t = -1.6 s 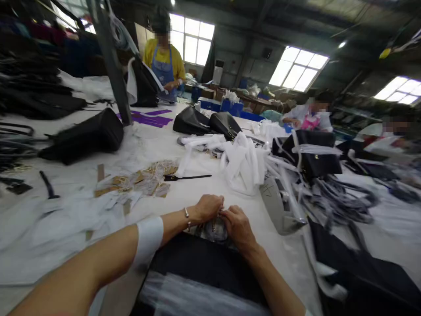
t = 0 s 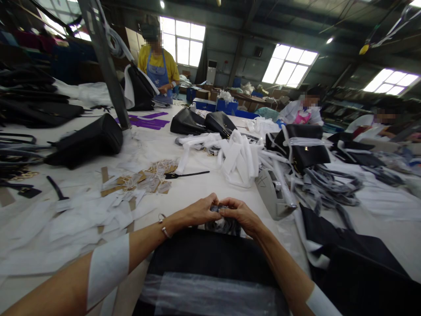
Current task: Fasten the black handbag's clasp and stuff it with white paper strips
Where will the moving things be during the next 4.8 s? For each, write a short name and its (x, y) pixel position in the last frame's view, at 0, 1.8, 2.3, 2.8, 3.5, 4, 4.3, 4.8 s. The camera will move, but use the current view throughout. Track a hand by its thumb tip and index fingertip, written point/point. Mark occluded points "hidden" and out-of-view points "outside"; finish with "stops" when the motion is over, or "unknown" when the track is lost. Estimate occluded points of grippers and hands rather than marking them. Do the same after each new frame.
right hand: (219, 212)/(219, 206) (283, 205)/(289, 197) unknown

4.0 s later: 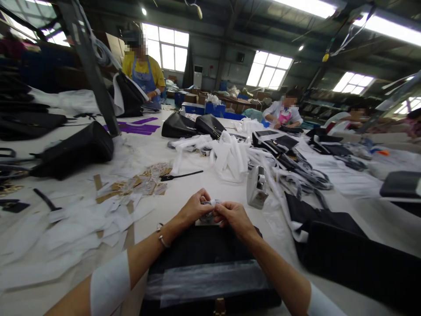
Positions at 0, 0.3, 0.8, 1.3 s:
right hand: (214, 204)/(215, 211) (211, 208)/(215, 216) (211, 212)/(212, 216) (206, 210)/(209, 214)

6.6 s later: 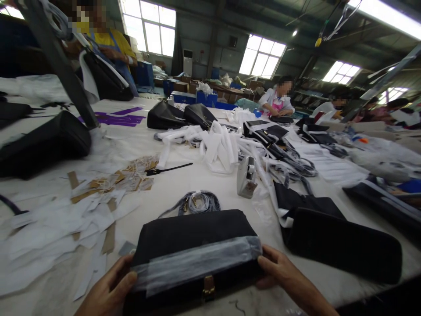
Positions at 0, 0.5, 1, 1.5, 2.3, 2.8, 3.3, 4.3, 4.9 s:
black handbag: (196, 256) (199, 202) (200, 200) (201, 196) (200, 201) (198, 201) (201, 198) (205, 270) (202, 286)
right hand: (257, 256)/(247, 247) (240, 205)/(238, 210) (239, 202)/(236, 206) (227, 204)/(231, 186) (213, 218)/(219, 195) (225, 210)/(229, 193) (236, 193)/(240, 188) (270, 274)/(259, 261) (235, 265)/(223, 256)

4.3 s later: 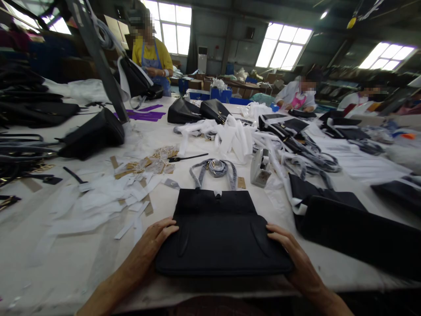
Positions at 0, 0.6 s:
black handbag: (220, 237) (218, 246)
left hand: (162, 243)/(177, 229) (189, 249)/(189, 233)
right hand: (279, 249)/(269, 236) (247, 232)/(236, 224)

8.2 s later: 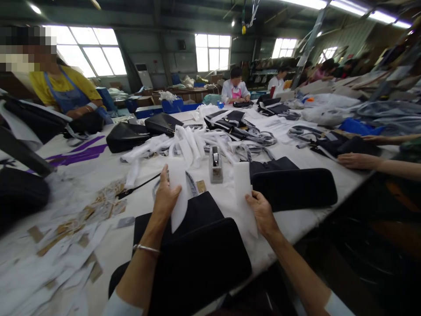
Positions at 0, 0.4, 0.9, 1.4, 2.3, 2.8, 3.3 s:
black handbag: (187, 259) (187, 259) (192, 258) (190, 257) (174, 233) (179, 240) (184, 247)
white paper strip: (178, 191) (162, 206) stops
white paper strip: (243, 193) (232, 191) (238, 184) (209, 187) hidden hidden hidden
left hand: (179, 186)/(169, 168) (206, 200)/(216, 195) (207, 210)/(212, 209) (208, 209)/(210, 212) (204, 211)/(206, 204) unknown
right hand: (246, 194)/(247, 192) (233, 192)/(234, 194) (236, 187)/(241, 187) (209, 202)/(213, 201) unknown

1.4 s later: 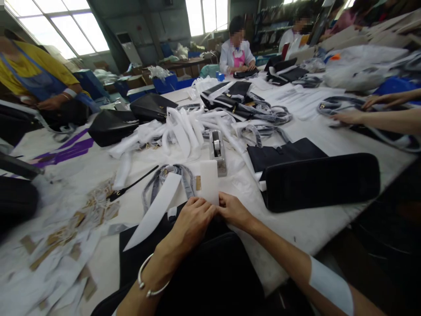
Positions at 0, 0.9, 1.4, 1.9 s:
black handbag: (191, 272) (171, 242) (178, 249) (185, 257)
left hand: (209, 214)/(213, 217) (205, 215)/(208, 206) unknown

